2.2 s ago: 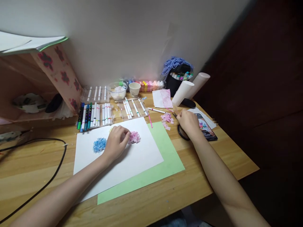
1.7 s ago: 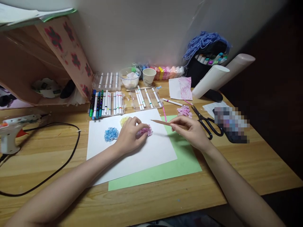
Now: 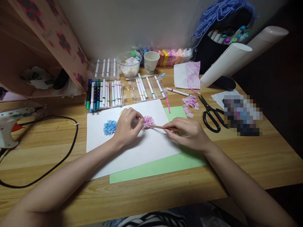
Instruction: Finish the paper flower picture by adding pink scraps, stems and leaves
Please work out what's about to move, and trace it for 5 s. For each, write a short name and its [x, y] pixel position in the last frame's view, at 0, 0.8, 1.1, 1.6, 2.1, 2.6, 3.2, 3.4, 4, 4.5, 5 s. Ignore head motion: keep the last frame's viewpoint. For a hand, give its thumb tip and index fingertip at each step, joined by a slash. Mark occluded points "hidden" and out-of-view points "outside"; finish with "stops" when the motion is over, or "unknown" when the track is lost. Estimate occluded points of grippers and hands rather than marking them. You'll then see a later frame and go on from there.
pointed wooden craft stick: [167, 128] [159, 116] [158, 117] [166, 122] [206, 102] [204, 103] [170, 123] [170, 117] [171, 135] [168, 133] [159, 115]
small pink paper scrap: hidden hidden hidden [188, 117] [188, 110] [187, 108] [156, 132] [151, 132] [147, 130] [146, 128] hidden
left hand: [143, 118]/[142, 121] [140, 118]/[140, 122] [140, 118]/[140, 123] [139, 119]/[140, 123] [143, 121]/[144, 125] [143, 120]/[145, 125] [153, 133]/[152, 132] [149, 132]/[147, 133] [144, 128]/[141, 132] [141, 122]/[138, 126] [137, 120]/[134, 125]
right hand: [167, 130]/[163, 131] [151, 120]/[153, 124] [152, 121]/[150, 126] [161, 123]/[155, 126] [190, 109]/[191, 108] [187, 109]/[194, 110] [157, 133]/[166, 131] [171, 121]/[167, 125] [173, 129]/[162, 137] [168, 127]/[159, 135] [150, 107]/[151, 124]

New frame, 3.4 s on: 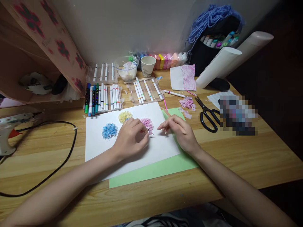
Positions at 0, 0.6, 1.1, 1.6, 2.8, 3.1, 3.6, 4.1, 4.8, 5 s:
pointed wooden craft stick: [168, 119] [169, 137] [166, 135] [157, 117] [205, 104] [172, 119] [162, 126] [168, 135] [164, 135] [161, 130]
small pink paper scrap: [150, 134] [146, 132] [144, 131] hidden hidden hidden hidden hidden hidden hidden
small pink paper scrap: [188, 115] [188, 115] [188, 115] [188, 115] [188, 114] [160, 130] [148, 134] [145, 132] [144, 131] hidden
left hand: [148, 134]/[146, 136] [143, 131]/[140, 134] [140, 124]/[137, 129] [135, 123]/[133, 128] [140, 123]/[137, 130] [147, 133]/[143, 134] [145, 136]/[143, 139] [142, 132]/[138, 137] [141, 130]/[137, 135] [136, 124]/[132, 131]
right hand: [169, 122]/[165, 127] [170, 131]/[161, 139] [166, 129]/[158, 137] [148, 110]/[150, 126] [191, 115]/[195, 114] [165, 129]/[167, 130] [153, 134]/[155, 136] [170, 128]/[165, 141] [163, 128]/[160, 140] [159, 121]/[158, 136]

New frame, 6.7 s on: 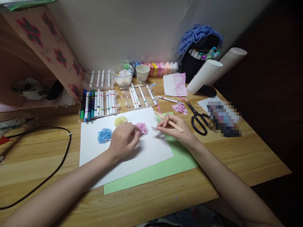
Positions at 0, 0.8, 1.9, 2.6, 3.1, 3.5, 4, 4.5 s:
pointed wooden craft stick: [169, 122] [165, 135] [163, 140] [157, 139] [148, 133] [189, 115] [183, 119] [179, 120]
small pink paper scrap: [154, 129] [140, 138] [140, 137] [138, 137] hidden hidden hidden hidden
left hand: [139, 133]/[139, 135] [138, 141]/[135, 144] [137, 136]/[133, 139] [134, 133]/[129, 139] [131, 132]/[126, 139] [131, 133]/[126, 140] [134, 133]/[127, 142] [135, 136]/[129, 145]
right hand: [158, 129]/[166, 127] [167, 125]/[158, 137] [161, 132]/[156, 144] [154, 132]/[151, 142] [136, 128]/[146, 140] [179, 109]/[169, 114] [179, 124]/[180, 125] [174, 125]/[177, 127]

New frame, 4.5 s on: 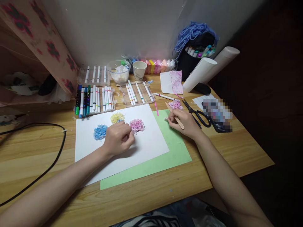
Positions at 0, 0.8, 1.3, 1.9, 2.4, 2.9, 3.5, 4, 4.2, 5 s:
pointed wooden craft stick: [175, 116] [165, 129] [158, 136] [156, 135] [151, 129] [149, 125] [170, 110] [180, 102] [185, 103] [154, 130]
small pink paper scrap: [167, 120] [140, 136] [138, 132] hidden hidden hidden hidden hidden hidden hidden
small pink paper scrap: hidden hidden hidden hidden hidden hidden hidden hidden [174, 105] [144, 138]
left hand: [131, 132]/[126, 141] [139, 137]/[134, 142] [136, 133]/[132, 137] [125, 123]/[122, 132] [126, 124]/[121, 133] [126, 126]/[122, 133] [133, 129]/[128, 137] [132, 128]/[128, 136] [132, 127]/[129, 136] [140, 139]/[139, 140]
right hand: [170, 121]/[173, 123] [165, 123]/[156, 134] [156, 131]/[150, 140] [153, 130]/[149, 140] [144, 120]/[145, 133] [137, 116]/[144, 132] [177, 103]/[174, 105] [174, 105]/[175, 105] [175, 104]/[179, 104] [146, 137]/[149, 136]

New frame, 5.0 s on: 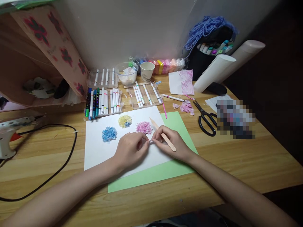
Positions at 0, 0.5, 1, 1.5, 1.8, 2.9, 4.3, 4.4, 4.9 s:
pointed wooden craft stick: [163, 134] [171, 136] [167, 140] [165, 140] [154, 125] [194, 103] [176, 136] [173, 137] [167, 137]
small pink paper scrap: [151, 142] [147, 136] [144, 135] hidden hidden hidden hidden hidden hidden
small pink paper scrap: hidden hidden hidden hidden hidden [184, 105] [148, 136] [148, 135] [146, 133]
left hand: [147, 142]/[147, 144] [144, 139]/[142, 142] [143, 137]/[140, 141] [136, 130]/[135, 135] [135, 129]/[134, 136] [137, 129]/[135, 136] [145, 136]/[143, 139] stops
right hand: [155, 141]/[157, 140] [168, 132]/[159, 138] [164, 135]/[159, 145] [161, 134]/[159, 144] [143, 118]/[149, 136] [183, 109]/[188, 112] [173, 127]/[165, 142] [168, 129]/[164, 144] [162, 131]/[159, 143]

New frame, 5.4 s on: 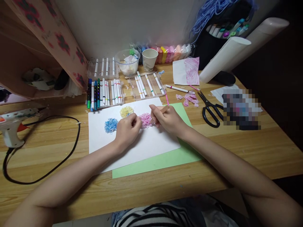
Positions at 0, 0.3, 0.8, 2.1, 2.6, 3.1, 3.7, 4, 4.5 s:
pointed wooden craft stick: [160, 113] [155, 104] hidden [171, 129] [177, 131] [169, 130] [158, 111] [159, 108] [201, 100]
small pink paper scrap: hidden hidden hidden [154, 131] [151, 126] [150, 125] hidden hidden hidden
left hand: [138, 118]/[134, 127] [138, 119]/[134, 127] [139, 119]/[134, 128] [151, 131]/[148, 134] [149, 126]/[144, 130] [149, 126]/[144, 130] [141, 121]/[137, 129] [140, 121]/[137, 129] [143, 123]/[139, 132]
right hand: [150, 106]/[156, 124] [145, 96]/[152, 117] [193, 95]/[192, 99] [158, 129]/[162, 130] [168, 123]/[163, 134] [161, 124]/[158, 134] [146, 106]/[153, 123] [148, 101]/[154, 119] [190, 99]/[192, 100]

